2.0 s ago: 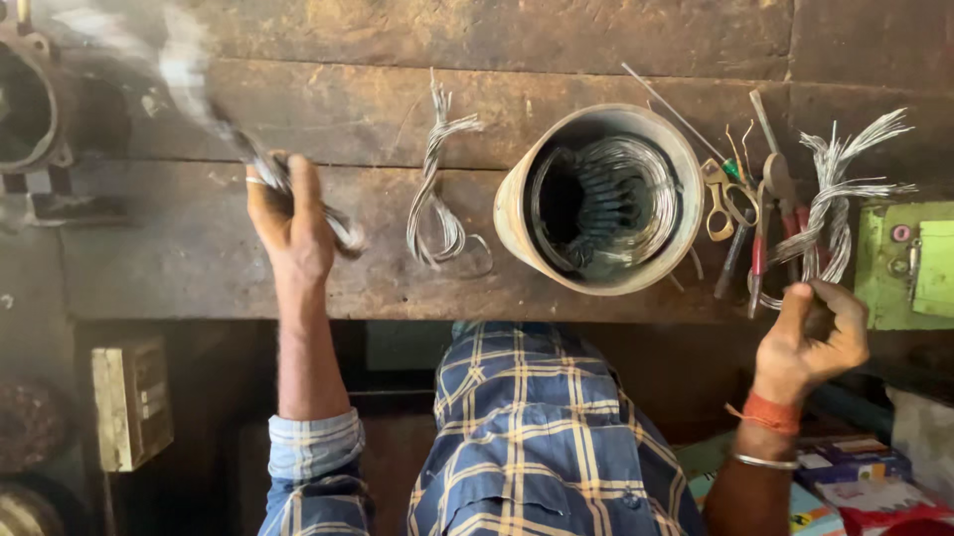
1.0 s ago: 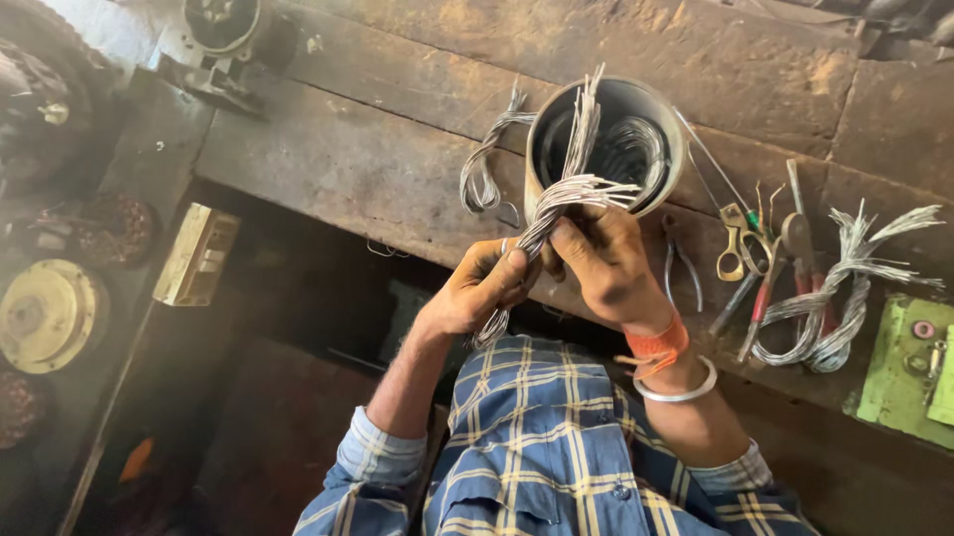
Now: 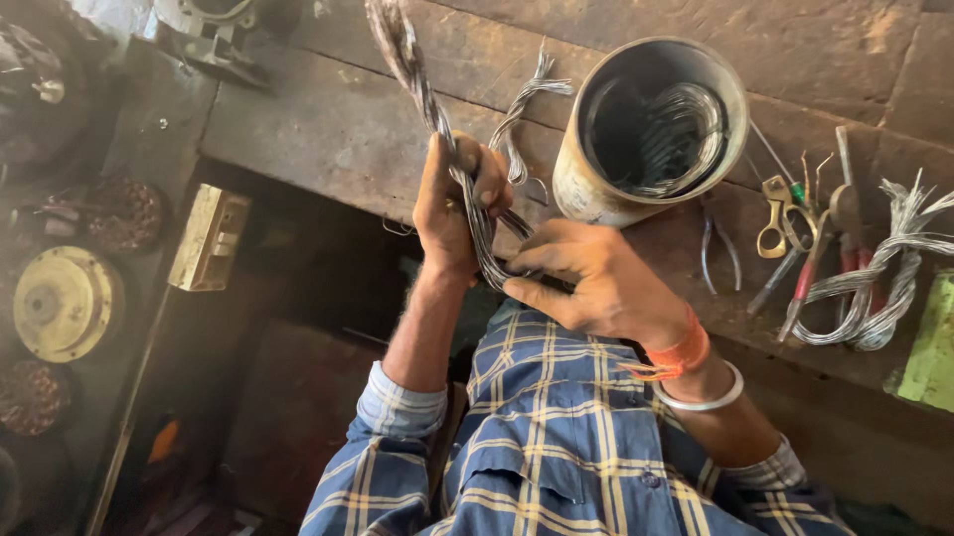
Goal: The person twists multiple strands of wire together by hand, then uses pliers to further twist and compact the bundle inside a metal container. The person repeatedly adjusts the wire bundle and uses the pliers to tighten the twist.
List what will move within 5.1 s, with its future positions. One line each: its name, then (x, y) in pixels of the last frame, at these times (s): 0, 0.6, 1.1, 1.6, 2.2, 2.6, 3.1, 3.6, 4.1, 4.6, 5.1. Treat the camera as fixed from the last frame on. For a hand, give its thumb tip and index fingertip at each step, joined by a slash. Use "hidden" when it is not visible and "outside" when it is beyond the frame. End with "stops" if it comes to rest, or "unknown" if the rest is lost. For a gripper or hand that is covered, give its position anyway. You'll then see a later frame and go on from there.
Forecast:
long twisted silver wire loop bundle: (456, 167) (480, 147) (512, 149) (432, 121) (481, 106) stops
thick bunch of looped silver wires: (891, 265) (891, 265) (891, 265) (891, 265) (891, 265) (901, 299) (879, 268) (870, 270) (847, 248) (953, 301) outside
single silver wire strand: hidden hidden hidden (607, 259) (888, 493) outside outside outside outside outside outside
left hand: (426, 141)/(464, 168) (495, 168)/(499, 202) (548, 186)/(524, 207) (419, 29)/(429, 73) (477, 124)/(482, 154) (856, 313)/(854, 282) (909, 271)/(862, 260) (899, 280)/(838, 236) (887, 248)/(864, 256) (946, 337)/outside outside
right hand: (516, 291)/(515, 267) (505, 279)/(502, 275) (539, 285)/(536, 286) (664, 324)/(673, 322) outside outside outside outside outside outside outside

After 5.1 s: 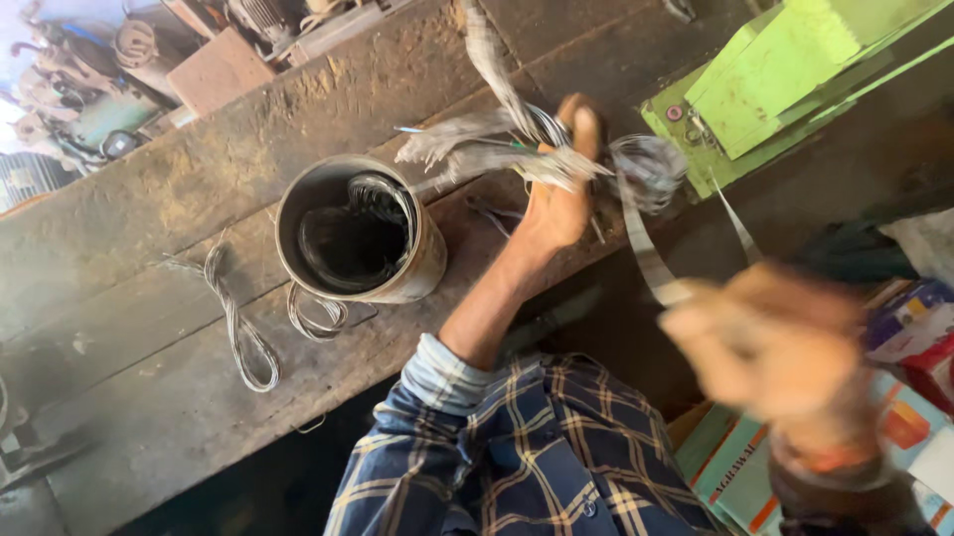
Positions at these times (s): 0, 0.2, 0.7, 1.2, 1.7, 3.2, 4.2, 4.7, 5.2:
thick bunch of looped silver wires: (566, 149) (583, 149) (546, 182) (567, 175) (544, 161) (565, 168) (531, 141) (569, 130) (557, 156)
single silver wire strand: (671, 295) (574, 237) (664, 148) (626, 173) (630, 241) (613, 228) (585, 163) (622, 167) (598, 106)
left hand: (590, 114)/(579, 103) (552, 87)/(582, 153) (572, 172)/(590, 180) (582, 173)/(599, 174) (553, 150)/(548, 155) (600, 151)/(585, 156) (548, 113)/(544, 133) (583, 122)/(585, 111) (556, 95)/(585, 147)
right hand: (680, 302)/(682, 286) (573, 277)/(573, 266) (698, 147)/(729, 145) (675, 145)/(709, 181) (572, 248)/(595, 258) (595, 193)/(599, 174) (587, 175)/(619, 184) (655, 172)/(661, 164) (719, 164)/(759, 160)

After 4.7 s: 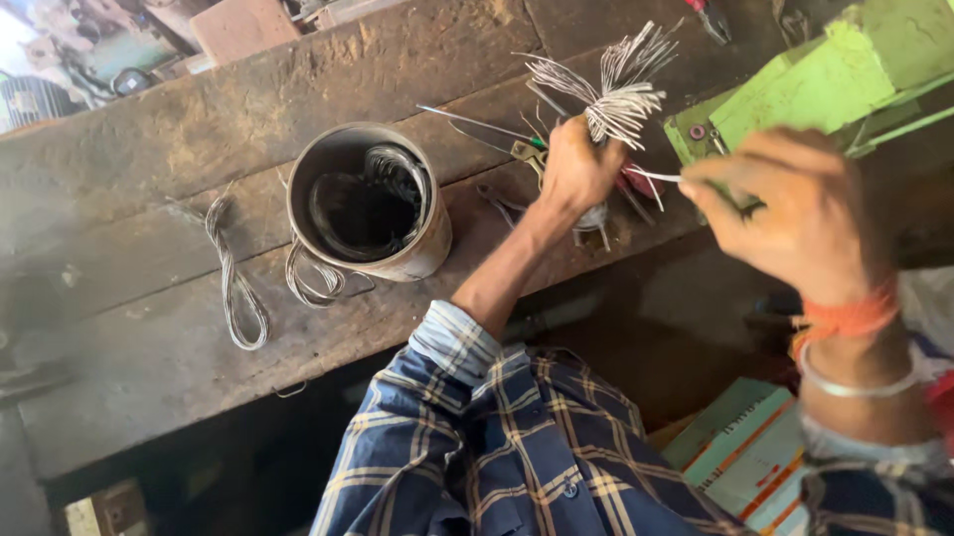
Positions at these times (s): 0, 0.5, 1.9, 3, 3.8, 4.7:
thick bunch of looped silver wires: (604, 137) (589, 160) (634, 162) (619, 174) (678, 103) (664, 126)
single silver wire strand: (659, 176) (643, 115) (684, 175) (639, 193) (670, 253) (780, 256)
left hand: (620, 130)/(623, 120) (599, 99)/(617, 156) (647, 157)/(645, 152) (635, 141)/(650, 158) (698, 86)/(703, 60) (704, 65)/(661, 66)
right hand: (691, 186)/(698, 178) (756, 187)/(799, 187) (656, 210)/(651, 191) (669, 215)/(674, 195) (713, 138)/(696, 106) (715, 161)/(712, 146)

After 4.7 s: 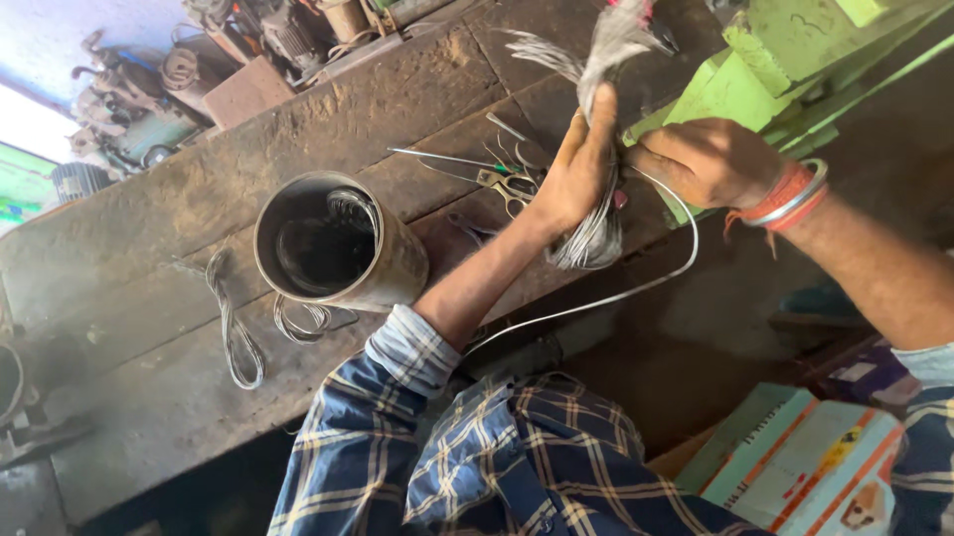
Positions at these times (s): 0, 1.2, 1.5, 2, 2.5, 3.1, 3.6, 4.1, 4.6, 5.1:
long twisted silver wire loop bundle: (230, 319) (230, 319) (230, 319) (230, 319) (271, 286) (219, 233) (780, 380) (915, 173) hidden hidden
short twisted silver wire loop bundle: (294, 316) (294, 316) (294, 316) (294, 316) (295, 290) (266, 252) (760, 400) (898, 188) hidden hidden
thick bunch of looped silver wires: (599, 141) (602, 151) (599, 147) (599, 107) stops
single silver wire strand: (690, 253) (654, 143) (627, 132) (621, 97) stops
cylindrical metal motor housing: (337, 243) (337, 243) (337, 243) (337, 243) (337, 243) (337, 243) (337, 243) (330, 200) (320, 220) (326, 283)
left hand: (611, 84)/(592, 87) (601, 145)/(595, 117) (617, 196)/(593, 187) (317, 313)/(269, 322) (319, 321)/(274, 328) (285, 288)/(275, 289) (611, 338)/(602, 275) (371, 207)/(334, 188) (379, 207)/(341, 194) (305, 278)/(278, 240)
right hand: (646, 169)/(638, 155) (642, 182)/(643, 167) (614, 164)/(627, 162) (539, 169)/(544, 161) (532, 222)/(537, 232) (495, 257)/(495, 254) (780, 370)/(767, 364) (875, 223)/(854, 238) (643, 289)/(641, 302) (447, 272)/(442, 284)

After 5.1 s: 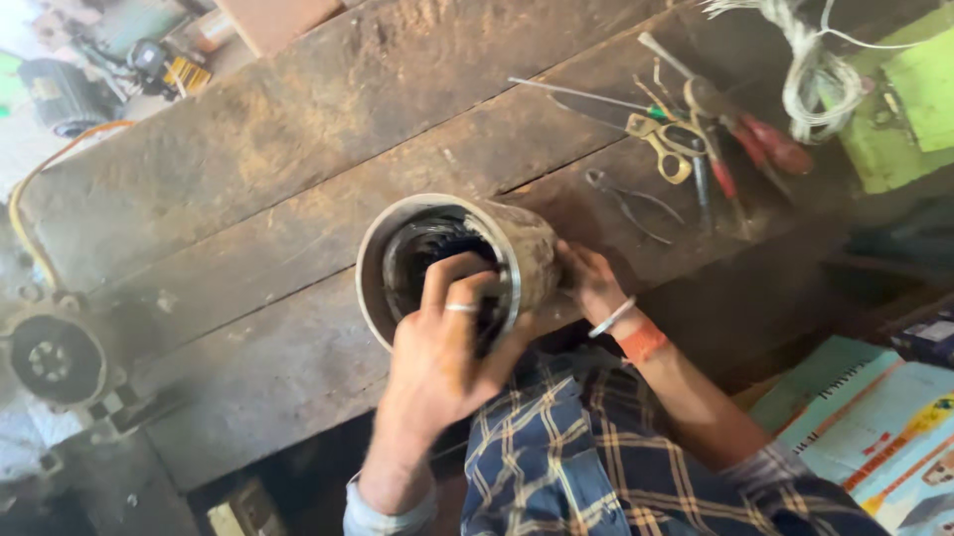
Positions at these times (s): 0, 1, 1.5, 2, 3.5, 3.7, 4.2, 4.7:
cylindrical metal motor housing: (455, 275) (569, 223) (584, 240) (581, 258) (557, 264) stops
left hand: (527, 323)/(490, 273) (484, 273)/(480, 248) (568, 338)/(556, 260) (577, 326)/(574, 314) (521, 199)/(464, 174) (577, 342)/(547, 325) (596, 316)/(585, 296) (599, 320)/(597, 283)
right hand: (561, 248)/(545, 256) (511, 282)/(550, 285) (575, 333)/(557, 296) (708, 258)/(707, 241) (717, 271)/(726, 264) (713, 268)/(722, 261) (705, 257)/(711, 252) (616, 288)/(610, 262)

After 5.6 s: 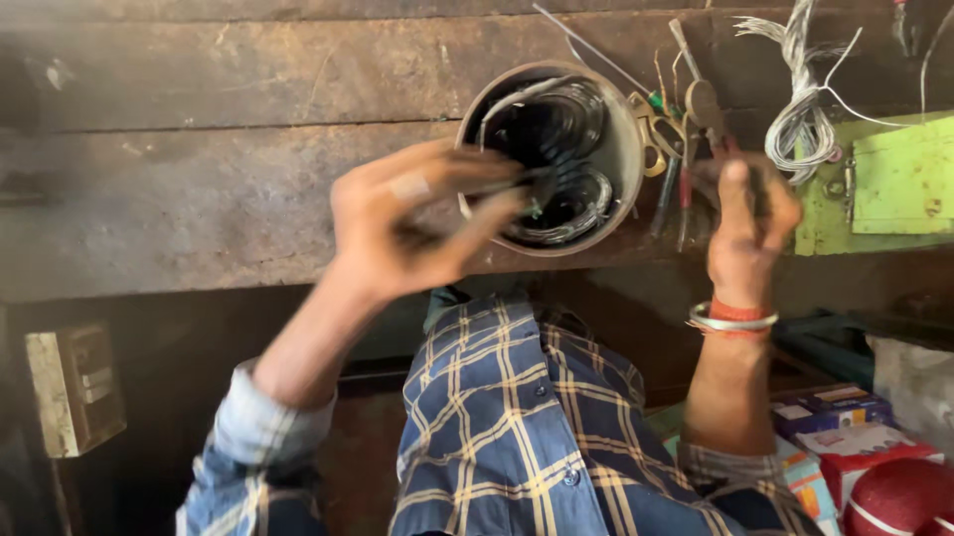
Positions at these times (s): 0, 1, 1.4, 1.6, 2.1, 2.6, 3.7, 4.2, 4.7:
bare steel cutting pliers: hidden (713, 249) (649, 224) (647, 208) (648, 222) (651, 245) (670, 272) (631, 257) (604, 258)
left hand: (506, 198)/(494, 178) (531, 262)/(532, 232) (556, 256)/(539, 233) (544, 237)/(546, 223) (553, 249)/(551, 222) (574, 278)/(545, 220) (571, 243)/(571, 229) (561, 238)/(567, 221) (550, 230)/(559, 216)
right hand: (734, 171)/(714, 176) (748, 283)/(707, 256) (708, 231)/(695, 190) (706, 209)/(688, 162) (707, 226)/(742, 209) (696, 286)/(665, 280) (737, 329)/(714, 289) (681, 315)/(682, 265) (626, 286)/(646, 294)

